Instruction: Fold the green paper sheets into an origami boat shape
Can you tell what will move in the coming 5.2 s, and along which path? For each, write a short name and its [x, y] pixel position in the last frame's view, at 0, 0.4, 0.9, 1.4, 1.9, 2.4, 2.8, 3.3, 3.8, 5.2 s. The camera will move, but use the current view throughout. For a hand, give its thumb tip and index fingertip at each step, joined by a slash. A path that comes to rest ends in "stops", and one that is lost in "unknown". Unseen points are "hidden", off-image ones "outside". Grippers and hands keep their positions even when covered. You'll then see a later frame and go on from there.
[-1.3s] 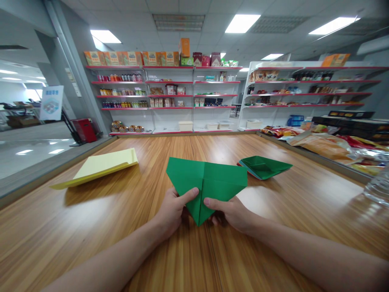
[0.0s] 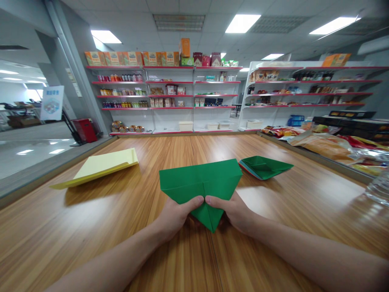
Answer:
partly folded green paper sheet: [204, 187] [204, 186] [204, 176] [208, 192] [211, 202] [213, 206] [215, 206] [221, 220] [202, 174] [208, 178]
left hand: [203, 196]/[204, 195] [202, 197]/[204, 194] [205, 198]/[202, 194] [187, 191]/[188, 194] [194, 198]/[197, 197] [198, 199]/[198, 204] [193, 198]/[199, 190] [199, 215]/[207, 205] [200, 192]/[199, 188] [200, 193]/[203, 212]
right hand: [209, 198]/[203, 184] [211, 191]/[204, 184] [217, 181]/[212, 181] [214, 190]/[206, 189] [212, 196]/[203, 191] [212, 201]/[206, 189] [211, 198]/[207, 191] [214, 202]/[204, 195] [216, 185]/[211, 184] [219, 175]/[218, 183]

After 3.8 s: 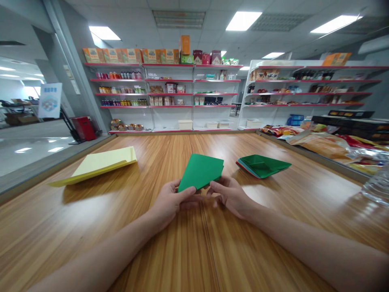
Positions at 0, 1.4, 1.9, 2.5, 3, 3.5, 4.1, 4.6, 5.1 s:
partly folded green paper sheet: [200, 172] [205, 176] [208, 172] [204, 178] [200, 187] [203, 187] [199, 175] [195, 172] [205, 201]
left hand: [198, 189]/[197, 185] [197, 191]/[201, 209] [202, 199]/[199, 213] [202, 196]/[200, 205] [185, 174]/[184, 198] [186, 175]/[185, 198] [197, 189]/[197, 197] [191, 188]/[191, 188] [187, 190]/[189, 176]
right hand: [213, 183]/[209, 182] [217, 173]/[216, 181] [218, 173]/[218, 181] [209, 182]/[209, 194] [196, 198]/[197, 219] [200, 204]/[202, 225] [206, 187]/[211, 200] [215, 177]/[215, 186] unknown

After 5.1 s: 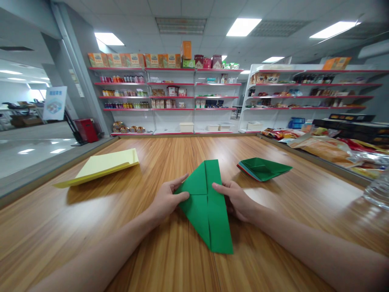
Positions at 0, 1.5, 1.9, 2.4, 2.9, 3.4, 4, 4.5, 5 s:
partly folded green paper sheet: [207, 203] [197, 197] [196, 197] [196, 198] [196, 199] [196, 200] [195, 200] [192, 198] [191, 195]
left hand: [189, 192]/[191, 179] [191, 214]/[196, 195] [193, 213]/[197, 197] unknown

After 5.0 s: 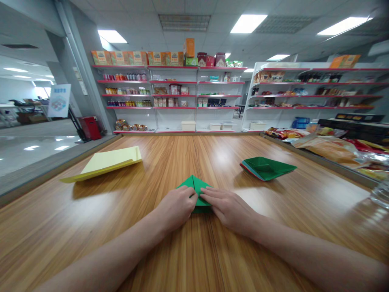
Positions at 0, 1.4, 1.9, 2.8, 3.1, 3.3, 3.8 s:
left hand: [194, 201]/[196, 202] [187, 200]/[198, 198] [190, 198]/[196, 200] [190, 204]/[192, 209] stops
right hand: [213, 204]/[198, 196] [218, 205]/[202, 194] [217, 204]/[202, 196] [213, 207]/[199, 204] [212, 208]/[198, 202] [212, 207]/[198, 203] [210, 209]/[202, 204]

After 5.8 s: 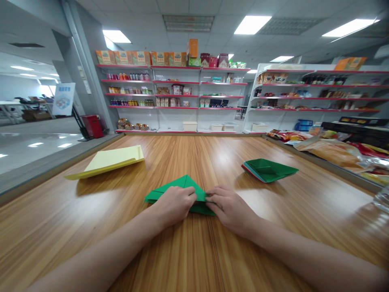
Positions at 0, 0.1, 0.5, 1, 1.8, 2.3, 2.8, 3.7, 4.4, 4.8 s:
partly folded green paper sheet: [184, 193] [185, 193] [190, 179] [191, 182] [202, 192] [202, 209] [200, 220] [199, 215] [190, 224] [191, 224]
right hand: [209, 204]/[203, 203] [208, 203]/[203, 205] [204, 222]/[200, 213] [216, 188]/[212, 180] [209, 200]/[205, 205] [211, 196]/[203, 196] [212, 194]/[206, 202] [211, 192]/[206, 195] [205, 217]/[196, 214] [207, 214]/[198, 212]

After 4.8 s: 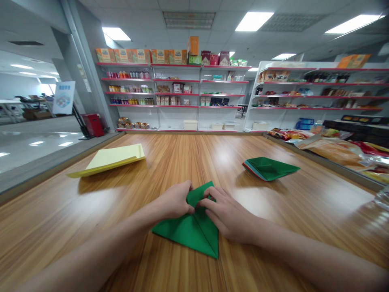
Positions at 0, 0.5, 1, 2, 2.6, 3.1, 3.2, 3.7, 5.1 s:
partly folded green paper sheet: [193, 221] [192, 224] [191, 227] [190, 228] [191, 242] [193, 241] [192, 240] [193, 243] [191, 246]
left hand: [195, 212]/[193, 195] [194, 216]/[195, 198] [194, 217]/[197, 198] [195, 221]/[198, 200] [200, 230]/[208, 208] [201, 232]/[210, 213] [202, 232]/[208, 214] [200, 233]/[208, 211] [198, 236]/[206, 218]
right hand: [209, 211]/[200, 209] [213, 205]/[204, 205] [210, 213]/[200, 213] [215, 207]/[211, 209] [210, 224]/[201, 225] [216, 211]/[208, 213] [218, 206]/[210, 208] [213, 214]/[208, 216] [215, 209]/[210, 212]

